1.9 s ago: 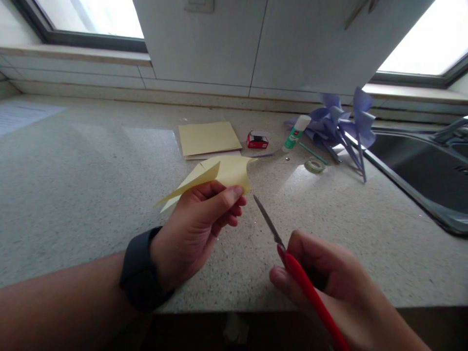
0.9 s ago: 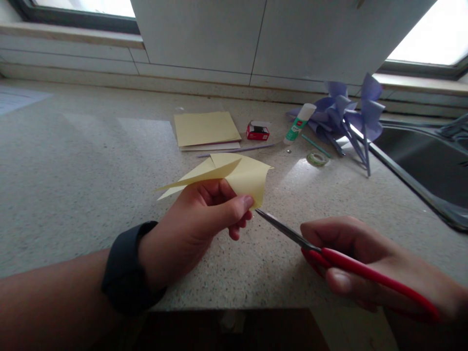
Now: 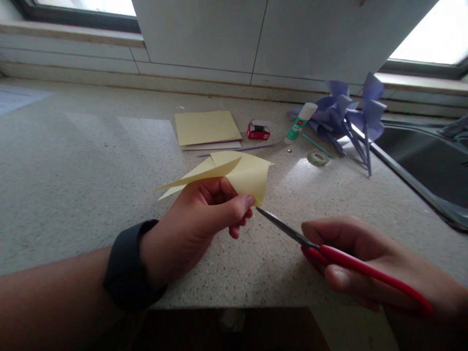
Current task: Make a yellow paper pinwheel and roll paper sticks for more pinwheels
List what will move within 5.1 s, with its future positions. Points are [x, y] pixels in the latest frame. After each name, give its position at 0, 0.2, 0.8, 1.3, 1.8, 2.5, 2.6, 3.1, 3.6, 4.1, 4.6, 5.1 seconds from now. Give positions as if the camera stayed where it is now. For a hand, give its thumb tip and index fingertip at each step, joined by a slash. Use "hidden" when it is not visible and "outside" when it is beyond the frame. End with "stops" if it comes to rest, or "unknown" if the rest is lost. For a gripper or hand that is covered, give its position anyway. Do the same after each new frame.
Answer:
yellow paper square with diagonal cuts: [224, 167] [224, 167] [230, 172] [232, 170] [232, 170] [241, 172] [242, 173] [246, 175] [259, 182] [266, 192] [264, 191] [246, 145]
red-handled scissors: [322, 253] [323, 252] [327, 262] [344, 262] [342, 246] [334, 216] [334, 213] [357, 190] [341, 170] [329, 161] [325, 159] [334, 128]
left hand: [259, 200]/[248, 211] [258, 201]/[249, 211] [261, 210]/[252, 220] [261, 207]/[261, 214] [264, 208]/[259, 213] [264, 227]/[267, 216] [265, 227]/[270, 220] [266, 230]/[276, 218] [267, 251]/[270, 240] [270, 265]/[279, 250] [268, 261]/[286, 240] [236, 194]/[254, 170]
right hand: [321, 283]/[335, 277] [321, 279]/[333, 278] [340, 297]/[344, 284] [360, 301]/[352, 282] [350, 275]/[338, 269] [327, 225]/[331, 253] [326, 220]/[330, 249] [349, 183]/[345, 218] [320, 157]/[319, 177] [311, 170]/[313, 174] [307, 179]/[316, 179] [299, 136]/[308, 140]

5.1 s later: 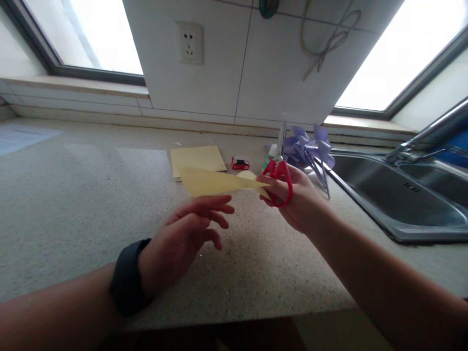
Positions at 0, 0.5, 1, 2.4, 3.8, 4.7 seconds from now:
yellow paper square with diagonal cuts: [223, 182] [204, 193] [196, 189] [199, 190] [188, 188] [191, 189]
red-handled scissors: [279, 173] [252, 201] [251, 200] [244, 197] [254, 225] [256, 195]
left hand: [214, 221]/[227, 202] [227, 208]/[229, 206] [220, 202]/[216, 199] [228, 209]/[223, 198] [215, 196]/[208, 203] [219, 201]/[213, 207]
right hand: [256, 178]/[266, 178] [226, 216]/[246, 206] [228, 228]/[242, 210] [224, 215]/[238, 205] [249, 244]/[264, 238] [239, 216]/[252, 212]

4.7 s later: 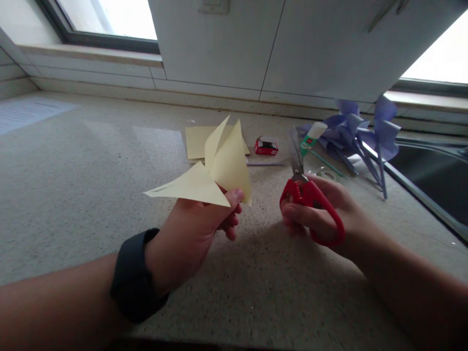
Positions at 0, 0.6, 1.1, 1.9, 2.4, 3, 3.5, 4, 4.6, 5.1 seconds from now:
yellow paper square with diagonal cuts: [211, 174] [220, 180] [221, 181] [216, 180] [213, 180] [217, 183] [217, 182] [206, 178] [201, 175] [201, 174]
red-handled scissors: [301, 187] [293, 186] [291, 185] [295, 198] [293, 205] [285, 192] [284, 193] [303, 209] [294, 229] [291, 228]
left hand: [248, 191]/[237, 199] [253, 202]/[247, 206] [258, 203]/[250, 210] [255, 202]/[244, 208] [253, 201]/[244, 203] [255, 212]/[258, 203] [257, 201]/[245, 210] [250, 191]/[239, 196] [240, 184]/[232, 186] [240, 187]/[233, 189]
right hand: [276, 215]/[292, 210] [259, 223]/[274, 200] [256, 214]/[275, 199] [280, 210]/[289, 218] [279, 230]/[292, 226] [255, 213]/[271, 202] [254, 214]/[272, 203] [289, 235]/[303, 232] [287, 258]/[304, 245] [286, 255]/[304, 245]

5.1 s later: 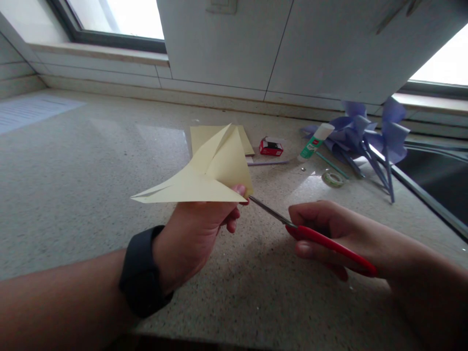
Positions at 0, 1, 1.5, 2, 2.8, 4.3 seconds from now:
yellow paper square with diagonal cuts: [208, 174] [207, 174] [203, 169] stops
red-handled scissors: [298, 230] [297, 228] [291, 225] [280, 229] stops
left hand: [247, 187]/[240, 189] [254, 187]/[242, 189] [247, 184]/[237, 181] [245, 180]/[235, 179] [246, 180]/[237, 180] [252, 181]/[239, 184]
right hand: [294, 258]/[311, 247] [292, 255]/[312, 246] [272, 245]/[303, 245] [259, 239]/[292, 249] stops

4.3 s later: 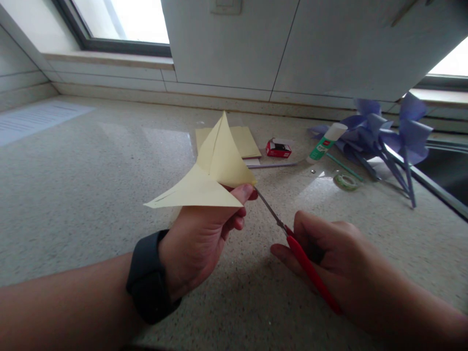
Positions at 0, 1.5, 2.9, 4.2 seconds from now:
yellow paper square with diagonal cuts: [211, 171] [210, 170] [222, 182] [224, 184]
red-handled scissors: [292, 240] [291, 238] [331, 247] [327, 248]
left hand: [262, 187]/[248, 190] [262, 184]/[250, 190] [266, 204]/[261, 210] [265, 206]/[261, 215]
right hand: [269, 247]/[304, 260] [269, 248]/[306, 259] [336, 261]/[342, 270] [331, 281]/[351, 274]

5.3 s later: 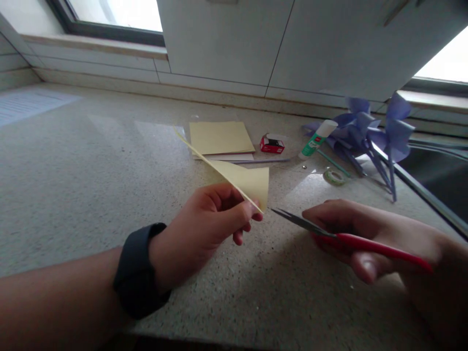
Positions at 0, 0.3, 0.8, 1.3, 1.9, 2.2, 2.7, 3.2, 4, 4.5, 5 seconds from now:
yellow paper square with diagonal cuts: [230, 177] [238, 177] [248, 178] [265, 204] [259, 176] [263, 172] [255, 175] [232, 167] [228, 164] [237, 173] [241, 173]
red-handled scissors: [320, 203] [321, 195] [314, 174] [335, 173] [343, 169] [331, 180] [309, 189] [305, 191] [296, 179] [301, 179] [302, 177]
left hand: [261, 206]/[260, 216] [270, 221]/[262, 218] [275, 245]/[270, 229] [270, 282]/[303, 256] [285, 257]/[294, 205] [283, 202]/[286, 215] [262, 191]/[254, 204] [254, 185]/[248, 192] [263, 193]/[259, 177] [265, 192]/[253, 198] [270, 202]/[263, 205]

